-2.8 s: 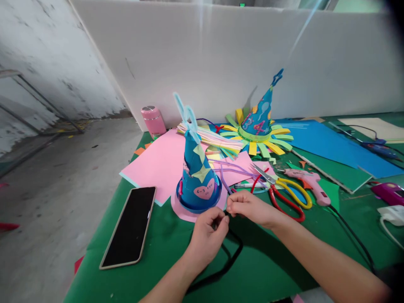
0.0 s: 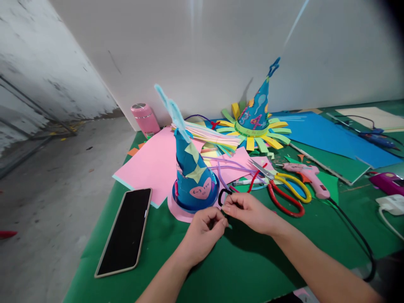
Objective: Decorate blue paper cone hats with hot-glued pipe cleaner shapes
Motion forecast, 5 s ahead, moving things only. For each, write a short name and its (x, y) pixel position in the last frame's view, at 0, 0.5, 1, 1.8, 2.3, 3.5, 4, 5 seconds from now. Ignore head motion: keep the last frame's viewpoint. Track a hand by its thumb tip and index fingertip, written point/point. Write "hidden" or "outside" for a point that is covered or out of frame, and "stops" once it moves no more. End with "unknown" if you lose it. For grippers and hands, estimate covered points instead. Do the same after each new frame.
black pipe cleaner: (222, 205) (220, 202) (216, 204) (229, 225) (241, 230) (231, 224) (230, 213) (238, 223)
left hand: (227, 221)/(226, 231) (225, 223)/(225, 232) (228, 219)/(227, 228) (222, 207)/(220, 218) (232, 214)/(228, 223) (229, 211)/(227, 213) (231, 222)/(237, 228) (229, 232)/(235, 238)
right hand: (223, 207)/(231, 215) (222, 207)/(230, 215) (223, 211)/(231, 217) (229, 216)/(237, 220) (229, 205)/(232, 210) (229, 209)/(237, 217) (231, 204)/(239, 213) (234, 213)/(246, 217)

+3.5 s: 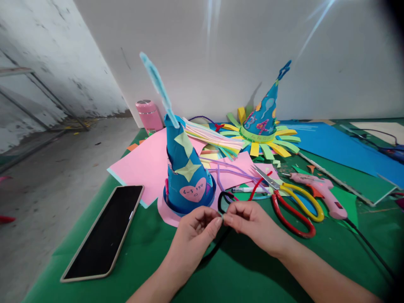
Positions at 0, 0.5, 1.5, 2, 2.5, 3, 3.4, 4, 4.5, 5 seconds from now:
black pipe cleaner: (223, 236) (224, 223) (233, 236) (232, 232) (216, 240) (215, 233) (210, 241) (210, 247) (209, 252) (230, 240)
left hand: (223, 219)/(221, 222) (225, 233)/(231, 242) (221, 247)/(227, 255) (219, 243)/(229, 237) (225, 244)/(227, 264) (215, 235)/(215, 257) (225, 246)/(222, 250) (230, 246)/(231, 264) (228, 253)/(223, 275) (229, 243)/(226, 258)
right hand: (223, 217)/(232, 228) (226, 212)/(235, 224) (229, 223)/(243, 230) (231, 220)/(239, 228) (228, 228)/(236, 236) (222, 231)/(224, 237) (224, 230)/(243, 243) (224, 228)/(232, 240) (224, 240)/(240, 249) (233, 205)/(226, 209)

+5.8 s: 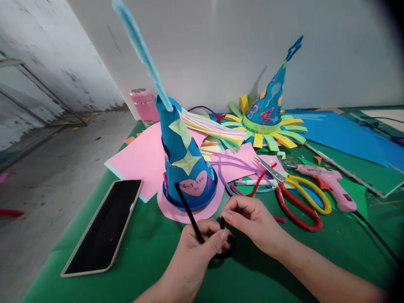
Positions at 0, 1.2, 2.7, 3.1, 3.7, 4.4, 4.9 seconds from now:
black pipe cleaner: (230, 249) (227, 251) (227, 253) (226, 252) (226, 253) (223, 231) (221, 252)
left hand: (228, 233)/(226, 244) (220, 224)/(221, 232) (224, 224)/(225, 232) (222, 222)/(224, 233) (222, 223)/(225, 232) (216, 223)/(226, 238) (209, 225)/(210, 227)
right hand: (224, 216)/(229, 224) (225, 212)/(229, 222) (223, 214)/(225, 226) (224, 213)/(223, 220) (224, 206)/(225, 212) (226, 213)/(234, 220) (227, 236)/(236, 240)

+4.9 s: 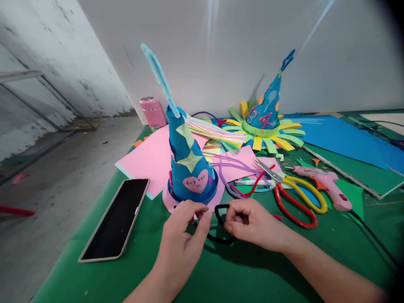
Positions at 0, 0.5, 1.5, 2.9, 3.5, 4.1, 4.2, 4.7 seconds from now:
black pipe cleaner: (220, 241) (232, 250) (227, 256) (226, 250) (228, 245) (232, 243) (232, 244) (224, 248)
left hand: (209, 216)/(210, 219) (230, 213)/(218, 228) (221, 213)/(220, 230) (222, 210)/(220, 223) (223, 219)/(218, 231) (225, 229)/(223, 245) (225, 226)/(221, 241) (225, 219)/(219, 232)
right hand: (226, 228)/(233, 231) (232, 206)/(236, 212) (227, 215)/(222, 219) (224, 229)/(225, 234) (223, 231)/(226, 234) (225, 239)/(223, 244) (225, 236)/(224, 241) (223, 223)/(228, 232)

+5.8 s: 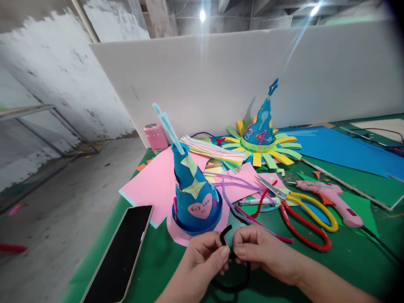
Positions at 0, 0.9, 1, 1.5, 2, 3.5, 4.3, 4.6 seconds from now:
black pipe cleaner: (236, 284) (233, 268) (235, 261) (238, 256) (241, 258) (235, 273) (242, 260) (234, 243)
left hand: (232, 249)/(227, 263) (228, 241)/(229, 261) (230, 244)/(233, 258) (232, 266)/(226, 284) (236, 269)/(226, 288) (227, 247)/(228, 263) (233, 271)/(240, 271) (230, 266)/(239, 266)
right hand: (233, 253)/(240, 260) (233, 239)/(241, 250) (234, 232)/(240, 246) (235, 229)/(239, 240) (236, 239)/(243, 246) (233, 252)/(239, 258) (235, 242)/(247, 256) (234, 238)/(240, 253)

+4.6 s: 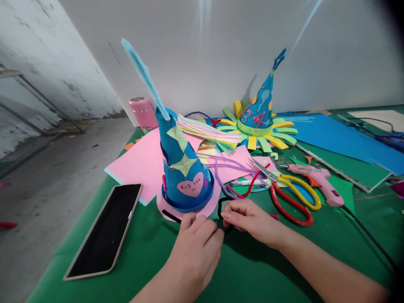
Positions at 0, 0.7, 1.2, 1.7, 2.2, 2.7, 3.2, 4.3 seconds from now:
black pipe cleaner: (222, 219) (215, 214) (221, 224) (220, 230) (217, 233) (213, 222) (211, 220) (196, 219)
scissors with red and yellow handles: (279, 180) (279, 180) (279, 180) (279, 180) (279, 180) (279, 180) (279, 180) (300, 216)
left hand: (217, 239)/(225, 239) (213, 238)/(220, 231) (212, 234)/(219, 227) (217, 228)/(218, 238) (221, 237)/(224, 244) (212, 224)/(209, 228) (211, 222)/(209, 228) (206, 214)/(209, 222)
right hand: (222, 214)/(228, 228) (220, 216)/(223, 229) (223, 213)/(221, 221) (227, 216)/(223, 223) (226, 216)/(222, 225) (231, 199)/(224, 211) (299, 201)/(294, 189) (307, 223)/(289, 206)

